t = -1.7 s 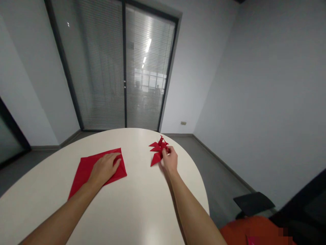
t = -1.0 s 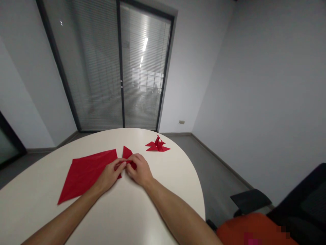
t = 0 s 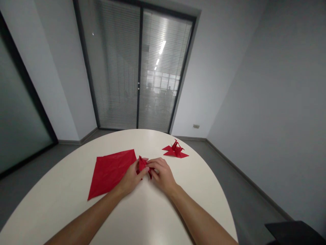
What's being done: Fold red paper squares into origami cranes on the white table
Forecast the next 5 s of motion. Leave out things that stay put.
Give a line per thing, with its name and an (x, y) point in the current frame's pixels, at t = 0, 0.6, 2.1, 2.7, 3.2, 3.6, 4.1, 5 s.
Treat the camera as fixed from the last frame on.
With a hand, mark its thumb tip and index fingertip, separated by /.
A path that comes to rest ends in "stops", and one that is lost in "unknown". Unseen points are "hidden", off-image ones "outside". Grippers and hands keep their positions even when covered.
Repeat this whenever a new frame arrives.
red origami crane paper: (144, 166) (143, 159) (140, 157) (146, 161) (145, 162) (147, 169) (148, 167) (150, 167)
left hand: (149, 168)/(149, 161) (143, 160)/(143, 157) (141, 159)/(140, 156) (146, 165)/(144, 160) (149, 169)/(146, 164) (149, 170)/(147, 166) (149, 167)/(146, 165) (144, 176)/(145, 165)
right hand: (152, 168)/(146, 166) (147, 167)/(155, 155) (150, 169)/(149, 164) (144, 172)/(147, 165) (146, 169)/(147, 163) (145, 169)/(149, 164) (152, 162)/(154, 161) (156, 163)/(158, 157)

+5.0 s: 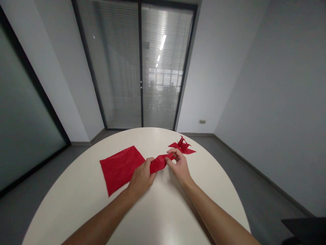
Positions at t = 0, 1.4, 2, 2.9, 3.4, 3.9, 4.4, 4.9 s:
left hand: (154, 172)/(155, 161) (158, 162)/(156, 163) (156, 161)/(153, 163) (158, 162)/(154, 164) (156, 162)/(153, 159) (158, 169)/(158, 168) (158, 163)/(154, 163) (159, 164)/(157, 163)
right hand: (165, 158)/(168, 152) (161, 163)/(165, 158) (161, 161)/(161, 160) (162, 163)/(158, 160) (167, 158)/(167, 157) (169, 160)/(164, 161) (160, 164)/(158, 162) (158, 165)/(159, 164)

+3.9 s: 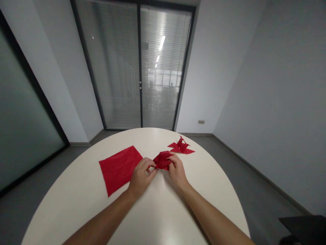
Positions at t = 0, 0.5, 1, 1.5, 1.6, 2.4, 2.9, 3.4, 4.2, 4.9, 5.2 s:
red origami crane paper: (162, 161) (154, 158) (154, 158) (157, 160) (157, 161) (163, 157) (159, 159) (156, 158) (153, 157) (155, 157) (153, 160)
left hand: (156, 169)/(156, 167) (156, 163)/(153, 163) (157, 164)/(155, 163) (155, 165)/(154, 162) (157, 166)/(157, 162) (155, 170)/(163, 161) (154, 165)/(155, 156) (154, 165)/(154, 159) (152, 162)/(152, 160) (156, 164)/(155, 163) (153, 162)/(149, 162)
right hand: (168, 159)/(162, 161) (158, 164)/(157, 161) (157, 164)/(158, 164) (158, 164)/(162, 160) (158, 165)/(159, 162) (163, 160)/(163, 156) (160, 163)/(160, 154) (161, 160)/(162, 158) (160, 160)/(161, 160) stops

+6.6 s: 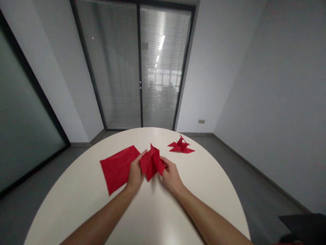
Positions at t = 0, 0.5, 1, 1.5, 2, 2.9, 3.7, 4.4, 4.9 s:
red origami crane paper: (152, 163) (155, 165) (155, 164) (156, 162) (155, 161) (159, 164) (160, 158) (160, 158) (158, 163)
left hand: (150, 161)/(149, 152) (154, 166)/(155, 153) (149, 166)/(146, 153) (149, 165)/(152, 152) (148, 166)/(148, 151) (158, 172)/(165, 160) (151, 167)/(162, 155) (155, 168)/(163, 156) (155, 164)/(150, 148)
right hand: (158, 163)/(153, 155) (159, 158)/(156, 156) (163, 155)/(163, 162) (163, 156)/(167, 161) (164, 157)/(168, 161) (157, 165)/(166, 158) (168, 156)/(169, 159) (167, 155)/(168, 156) (161, 164)/(163, 166)

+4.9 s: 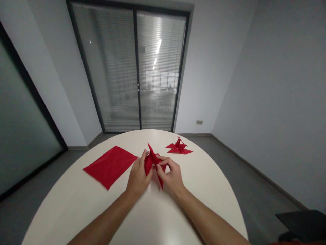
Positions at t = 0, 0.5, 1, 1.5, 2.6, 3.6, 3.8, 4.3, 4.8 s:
red origami crane paper: (154, 165) (152, 173) (149, 173) (151, 174) (154, 159) (113, 158) (118, 159) (145, 168) (140, 171)
flat red paper square: (111, 166) (111, 166) (111, 166) (111, 166) (111, 166) (111, 166) (112, 173) (143, 174) (141, 173)
left hand: (152, 166)/(147, 150) (149, 168)/(151, 159) (147, 161)/(148, 157) (145, 159)/(146, 158) (140, 157)/(136, 154) (107, 159)/(103, 156) (114, 161)/(111, 157) (133, 167)/(137, 161) (131, 170)/(137, 163)
right hand: (158, 166)/(159, 167) (156, 169)/(154, 166) (155, 191)/(150, 160) (161, 171)/(152, 165) (171, 152)/(169, 162) (125, 180)/(124, 166) (126, 185)/(129, 173) (152, 192)/(154, 187) (160, 175)/(163, 180)

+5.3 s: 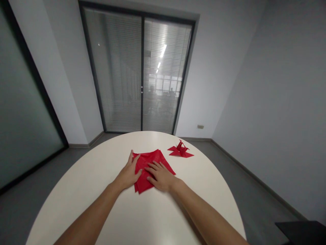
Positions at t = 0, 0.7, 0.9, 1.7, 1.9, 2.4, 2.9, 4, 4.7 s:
red origami crane paper: (152, 168) (153, 162) (153, 161) (150, 157) stops
red origami crane: (181, 153) (181, 153) (181, 153) (181, 149) (179, 149) (167, 155) (158, 156) stops
left hand: (141, 169)/(140, 155) (143, 169)/(146, 160) (145, 171)/(145, 162) (155, 174)/(150, 161) (153, 173)/(149, 161) (151, 163)/(149, 150) (153, 161)/(153, 156) (157, 160)/(160, 159) (154, 157)/(156, 156)
right hand: (147, 178)/(145, 168) (144, 177)/(146, 163) (147, 167)/(147, 159) (182, 149)/(184, 146) (182, 147)/(186, 143) (168, 150)/(168, 149) (158, 160)/(159, 152) (160, 158)/(158, 157) (155, 163)/(158, 159)

